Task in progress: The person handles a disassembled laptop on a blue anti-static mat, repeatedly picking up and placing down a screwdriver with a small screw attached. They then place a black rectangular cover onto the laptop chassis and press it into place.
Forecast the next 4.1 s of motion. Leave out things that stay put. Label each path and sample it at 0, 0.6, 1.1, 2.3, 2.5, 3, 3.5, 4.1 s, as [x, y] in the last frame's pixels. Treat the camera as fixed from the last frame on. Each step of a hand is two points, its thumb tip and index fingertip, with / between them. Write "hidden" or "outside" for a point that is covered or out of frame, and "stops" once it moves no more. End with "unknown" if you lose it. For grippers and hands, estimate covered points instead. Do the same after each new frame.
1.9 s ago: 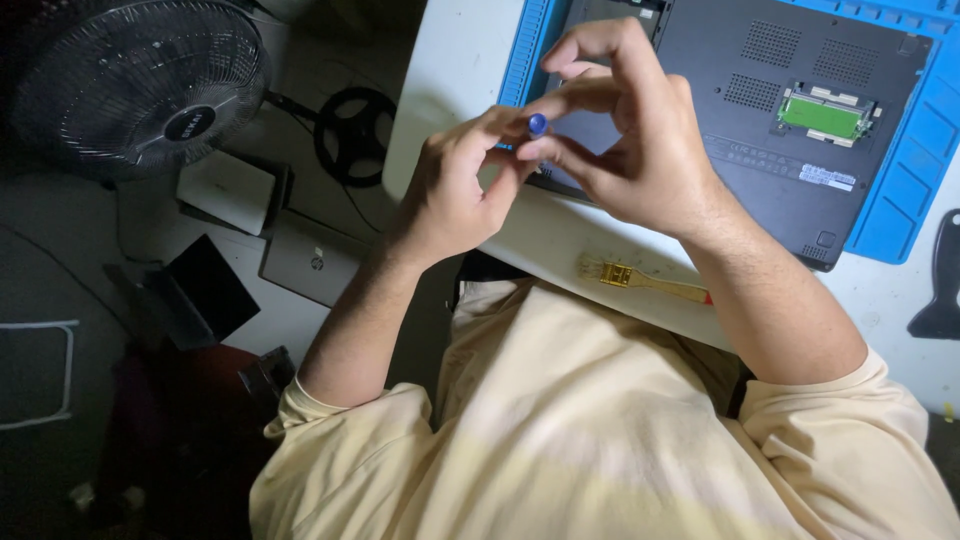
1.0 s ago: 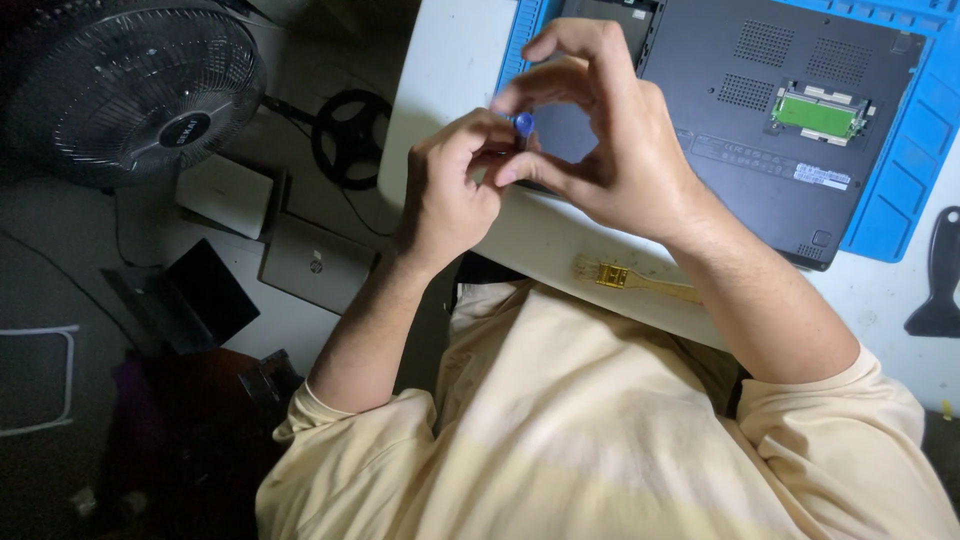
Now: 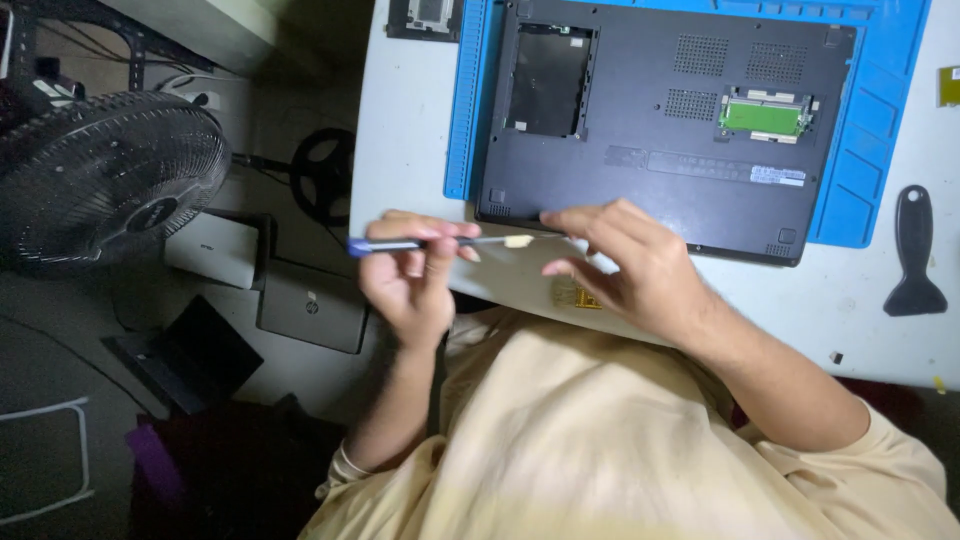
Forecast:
blue-handled screwdriver: [462, 241] [551, 266] [580, 252] [571, 250] [587, 245] [624, 173] outside outside
left hand: [447, 233]/[438, 240] [571, 264]/[551, 267] [574, 248]/[560, 251] [561, 251]/[547, 251] [583, 252]/[567, 254] [626, 172]/[613, 179] outside outside
right hand: [543, 256]/[543, 220] [614, 258]/[603, 255] [669, 249]/[655, 259] [700, 220]/[682, 223] [701, 214]/[681, 219] [753, 151]/[734, 127] outside outside

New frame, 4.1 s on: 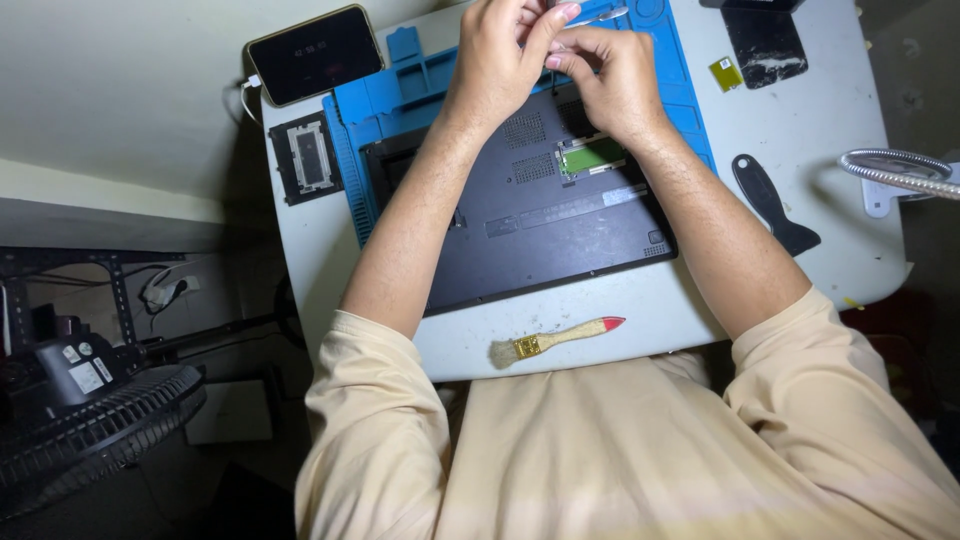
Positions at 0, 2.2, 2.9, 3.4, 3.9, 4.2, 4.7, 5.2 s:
blue-handled screwdriver: [552, 45] [568, 30] [577, 26] [503, 229] [534, 342] stops
green RAM stick: [556, 66] [556, 66] [556, 66] [556, 66] [556, 66] [556, 66] [556, 66] [554, 89]
left hand: [573, 10]/[559, 3] [568, 34]/[576, 17] [564, 33]/[577, 45] [492, 212]/[492, 211] [521, 346]/[515, 345] [525, 350]/[511, 347] [516, 357]/[504, 350] [518, 363]/[503, 355]

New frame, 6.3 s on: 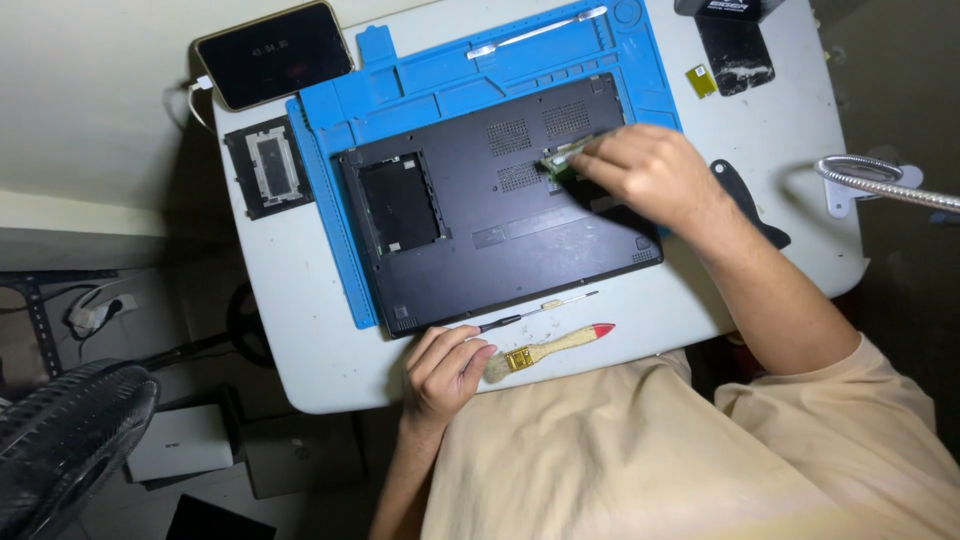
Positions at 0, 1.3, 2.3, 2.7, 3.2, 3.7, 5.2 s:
small black foil-lined cover: [273, 165] [273, 165] [273, 165] [273, 165] [273, 165] [273, 165] [514, 191]
left hand: [493, 344]/[485, 344] [494, 347]/[484, 348] [513, 205]/[534, 180] [534, 178]/[559, 151] [496, 160]/[521, 123] [213, 170]/[188, 162] [474, 213]/[473, 210]
right hand: [581, 159]/[578, 157] [572, 169]/[576, 175] [567, 161]/[594, 81] [568, 155]/[586, 80] [565, 150]/[586, 83] [563, 136]/[588, 85] [558, 197]/[559, 162]

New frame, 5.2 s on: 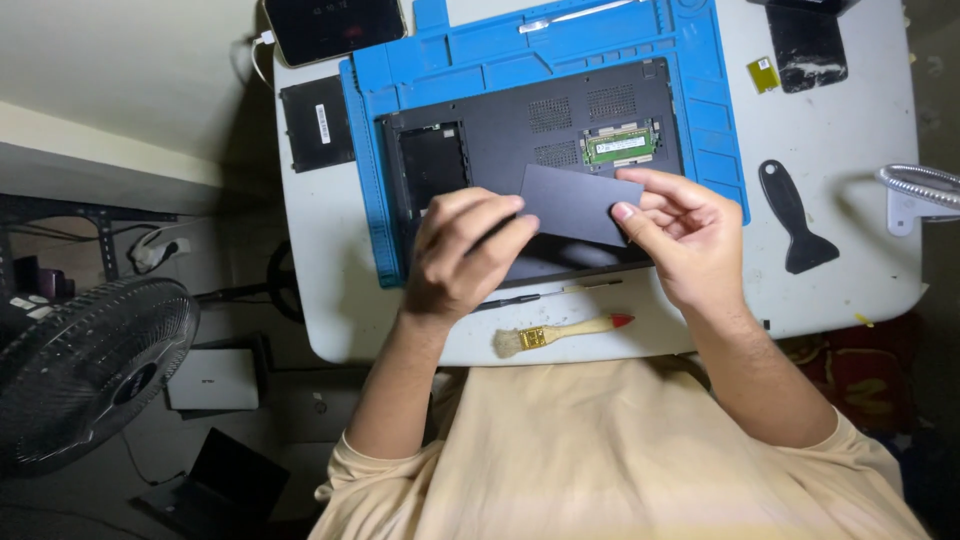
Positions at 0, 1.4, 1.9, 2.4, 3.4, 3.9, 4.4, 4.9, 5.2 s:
small black foil-lined cover: [579, 204] [634, 140] [630, 143] [628, 156] [612, 159] stops
large black drive bay cover: [318, 123] [318, 123] [318, 123] [318, 123] [300, 125] [463, 231] [512, 181] [450, 159] [442, 164]
left hand: [535, 221]/[535, 218] [599, 161]/[610, 147] [592, 168]/[607, 147] [598, 176]/[611, 148] [288, 148]/[274, 132] [405, 233]/[418, 239] [404, 187]/[407, 177] [400, 217]/[392, 211] [402, 218]/[395, 210]
right hand: [619, 211]/[625, 175] [656, 142]/[674, 107] [644, 147]/[672, 96] [636, 128]/[672, 93] [654, 122]/[673, 112] [544, 233]/[523, 198] [539, 195]/[542, 178] [478, 156]/[490, 155] [470, 160]/[478, 159]

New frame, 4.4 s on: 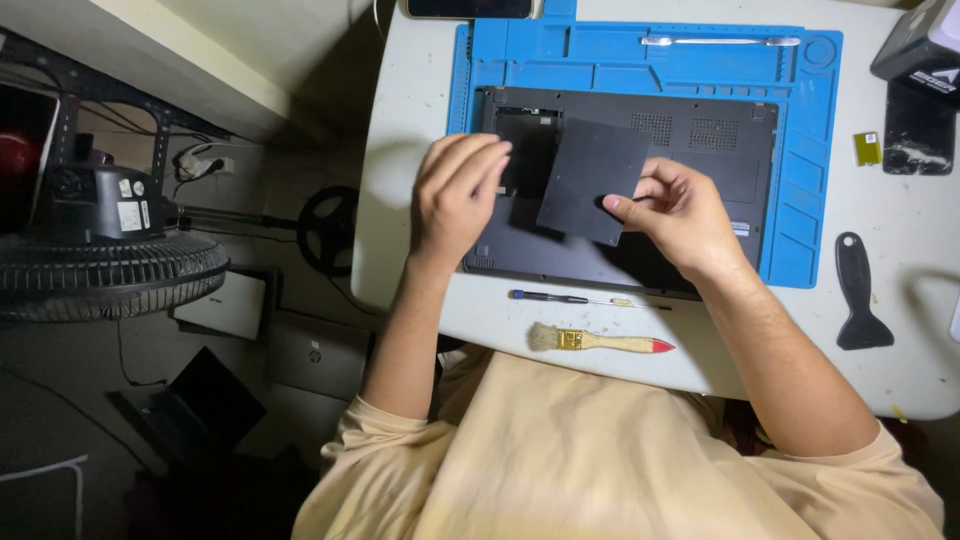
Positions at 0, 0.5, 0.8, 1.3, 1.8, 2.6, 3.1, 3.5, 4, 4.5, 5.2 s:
large black drive bay cover: [593, 181] [537, 144] [528, 147] [521, 150] [523, 150] [528, 149] [525, 152] [522, 152] [522, 148] [524, 152] [532, 153]
left hand: [501, 154]/[507, 145] [473, 186]/[467, 178] [475, 188]/[469, 178] [479, 189]/[470, 177] [529, 202]/[524, 176] [517, 196]/[524, 180] [501, 201]/[508, 194] [505, 217]/[516, 189] [506, 227]/[517, 188] [510, 221]/[518, 193] [525, 186]/[528, 140]
right hand: [614, 202]/[620, 187] [565, 149]/[574, 152] [556, 151]/[562, 152] [537, 153]/[548, 151] [534, 150]/[564, 141] [552, 125]/[574, 89] [550, 152]/[566, 96] [547, 151]/[564, 90] [544, 189]/[559, 80] [550, 121]/[561, 87] [547, 118]/[568, 96]

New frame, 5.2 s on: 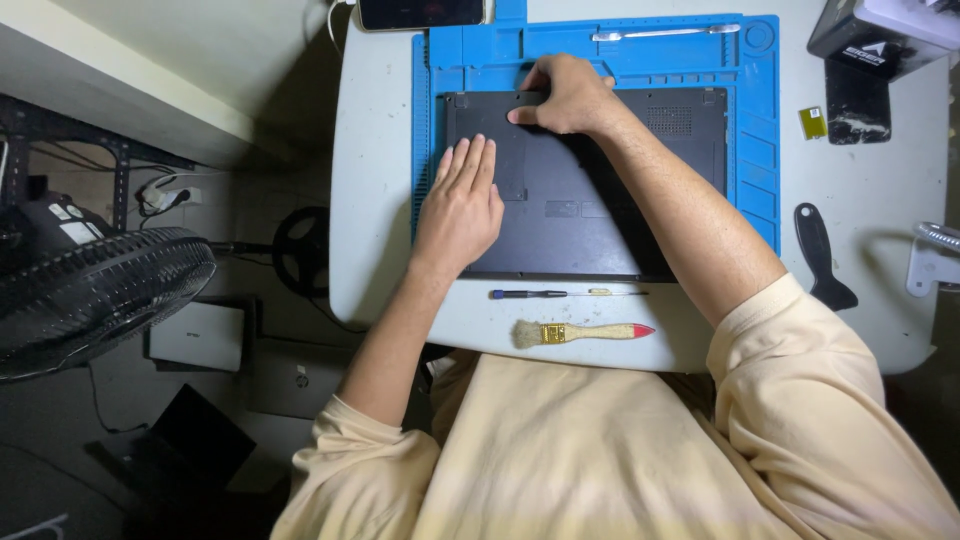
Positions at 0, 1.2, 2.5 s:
left hand: [492, 184]/[490, 139] [496, 154]/[493, 108] [561, 210]/[521, 144]

